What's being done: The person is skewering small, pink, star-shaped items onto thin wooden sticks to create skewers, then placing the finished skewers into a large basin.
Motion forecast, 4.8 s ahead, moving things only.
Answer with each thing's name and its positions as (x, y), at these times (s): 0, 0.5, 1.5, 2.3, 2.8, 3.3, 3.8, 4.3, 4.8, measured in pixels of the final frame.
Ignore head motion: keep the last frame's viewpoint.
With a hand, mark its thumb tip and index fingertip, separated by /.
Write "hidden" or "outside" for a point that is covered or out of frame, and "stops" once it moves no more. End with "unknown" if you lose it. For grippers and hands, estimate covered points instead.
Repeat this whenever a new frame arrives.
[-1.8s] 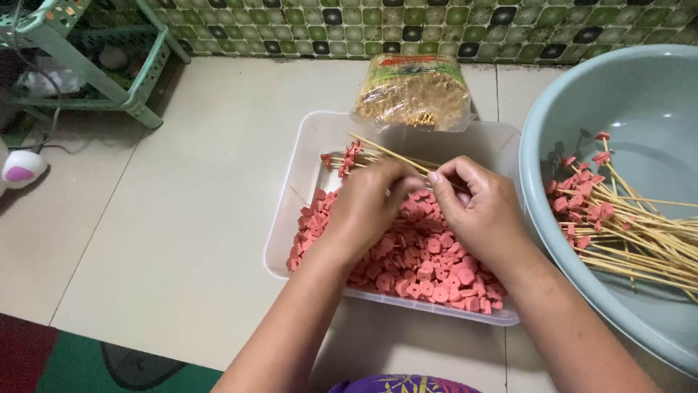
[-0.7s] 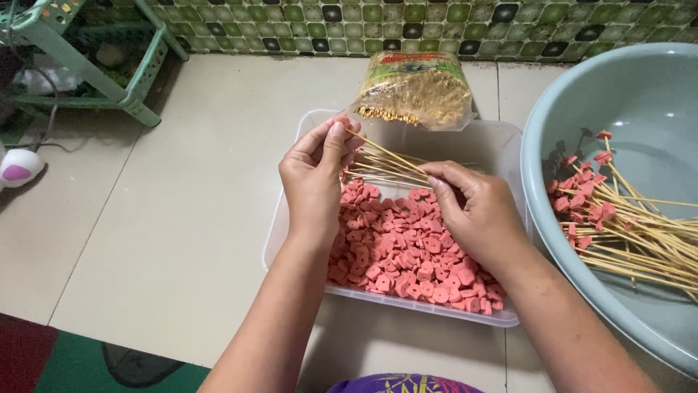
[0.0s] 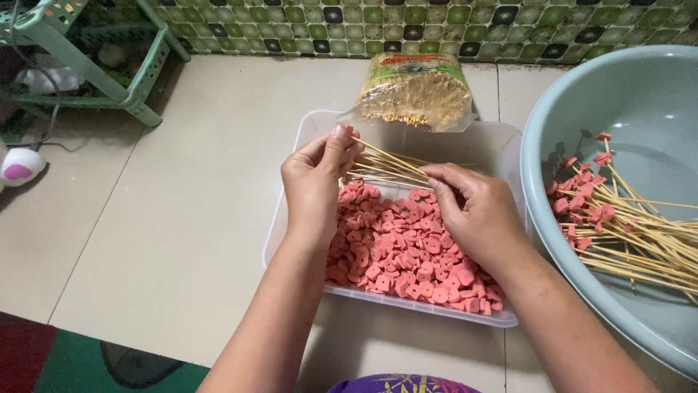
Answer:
thin wooden skewer: hidden hidden hidden hidden (425, 166) (405, 196) (420, 175) stops
left hand: (342, 130)/(348, 130) (346, 132)/(353, 135) (399, 150)/(393, 123) (373, 108)/(377, 113) (467, 201)/(458, 218) (456, 271)/(433, 259) (439, 273)/(440, 231) (425, 263)/(436, 248) (427, 249)/(440, 232)
right hand: (438, 184)/(420, 176) (438, 183)/(420, 175) (444, 196)/(432, 173) (436, 194)/(426, 178) (475, 145)/(443, 150) (418, 192)/(401, 206) (433, 184)/(427, 190) (436, 182)/(430, 188) (431, 187)/(427, 193)

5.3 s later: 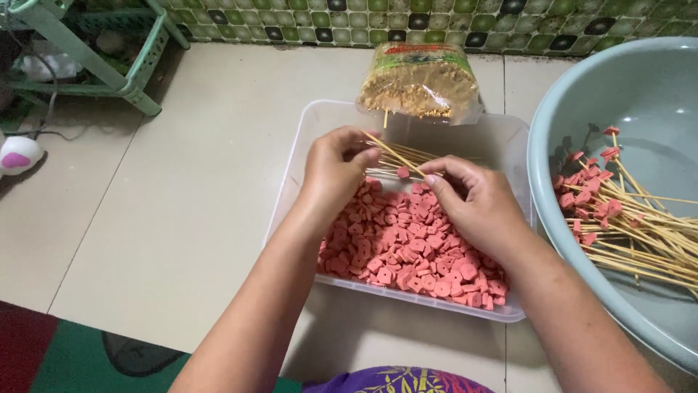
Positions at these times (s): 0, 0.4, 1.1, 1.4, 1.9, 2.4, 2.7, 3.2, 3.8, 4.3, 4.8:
thin wooden skewer: (386, 118) (386, 118) (386, 118) (386, 118) (386, 118) (386, 118) (386, 118) (400, 137) (422, 167) (428, 160) (418, 155)
left hand: (376, 153)/(373, 136) (361, 141)/(354, 124) (361, 142)/(357, 124) (364, 147)/(363, 130) (365, 150)/(368, 142) (357, 142)/(355, 134) (369, 139)/(353, 119) (388, 124)/(396, 101) (451, 235)/(465, 226) (438, 264)/(427, 221) (427, 260)/(431, 239)
right hand: (435, 183)/(420, 175) (436, 186)/(426, 175) (441, 183)/(425, 175) (441, 185)/(424, 176) (439, 187)/(424, 178) (446, 184)/(436, 186) (448, 190)/(446, 164) (442, 189)/(439, 170) (433, 176)/(421, 159) (451, 189)/(438, 183) (454, 180)/(438, 172)

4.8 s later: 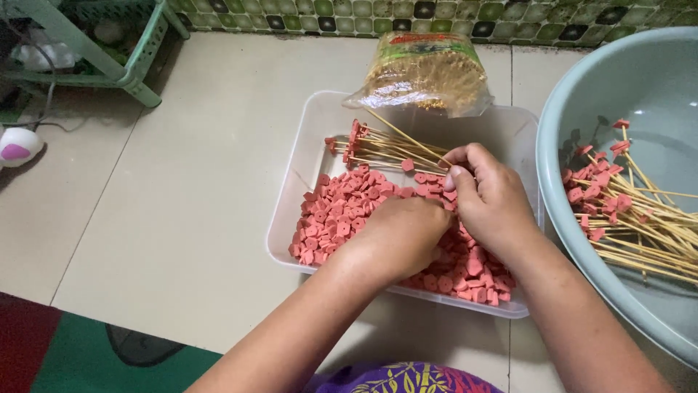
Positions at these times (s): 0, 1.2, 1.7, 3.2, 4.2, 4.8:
left hand: (430, 254)/(434, 232) (425, 231)/(442, 224) (431, 211)/(443, 209) (425, 215)/(428, 206) (360, 127)/(350, 109) (361, 135)/(355, 119)

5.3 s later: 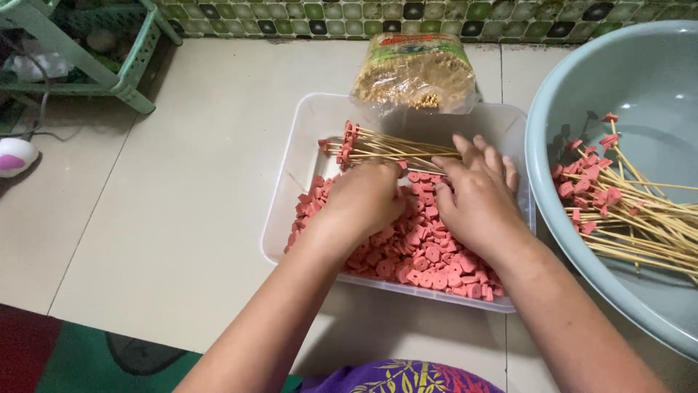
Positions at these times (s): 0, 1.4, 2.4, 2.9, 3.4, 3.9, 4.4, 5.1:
thin wooden skewer: hidden hidden hidden (400, 128) (419, 165) (441, 161) (422, 152) (425, 149)
left hand: (398, 203)/(396, 184) (384, 102)/(378, 106) (370, 118)/(376, 109) (396, 177)/(402, 171) (457, 252)/(444, 250) (412, 204)/(404, 208) (418, 214)/(420, 187) (417, 219)/(430, 205)
right hand: (443, 190)/(439, 166) (440, 188)/(434, 175) (435, 185)/(429, 175) (443, 167)/(428, 158) (430, 186)/(426, 166) (450, 186)/(434, 170) (437, 166)/(432, 193) (439, 161)/(437, 192)

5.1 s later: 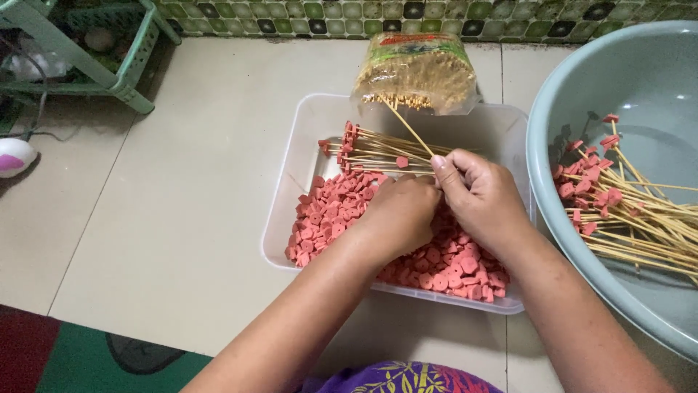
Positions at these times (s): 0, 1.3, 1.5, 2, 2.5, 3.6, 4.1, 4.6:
thin wooden skewer: (425, 147) (422, 148) (416, 150) (407, 163) (409, 164) (405, 151) stops
left hand: (417, 219)/(430, 204) (416, 210)/(421, 203) (406, 196)/(415, 194) (397, 171)/(398, 166) (369, 148)/(372, 145) (353, 120)/(357, 111) (360, 116)/(356, 102) (362, 122)/(361, 112)
right hand: (440, 160)/(438, 191) (435, 164)/(434, 188) (432, 169)/(435, 190) (426, 181)/(434, 197) (430, 185)/(424, 190) (440, 183)/(418, 157) (436, 178)/(420, 159) (435, 179)/(421, 162)

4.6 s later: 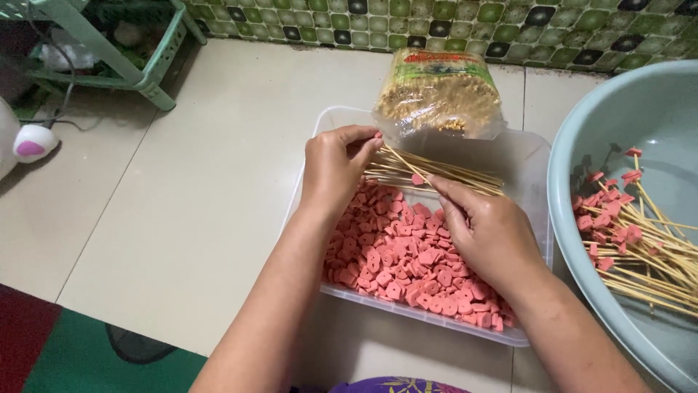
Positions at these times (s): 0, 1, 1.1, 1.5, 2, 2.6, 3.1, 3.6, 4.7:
left hand: (377, 143)/(377, 133) (367, 142)/(368, 136) (365, 149)/(363, 139) (367, 177)/(350, 155) (389, 133)/(382, 125) (406, 131)/(408, 127) (442, 146)/(433, 151) (461, 274)/(465, 267) (444, 271)/(444, 256)
right hand: (447, 206)/(434, 188) (465, 201)/(452, 199) (465, 198)/(453, 186) (453, 211)/(449, 192) (451, 213)/(448, 196) (449, 212)/(445, 196) (450, 204)/(444, 187) (450, 193)/(441, 178) (460, 197)/(446, 185)

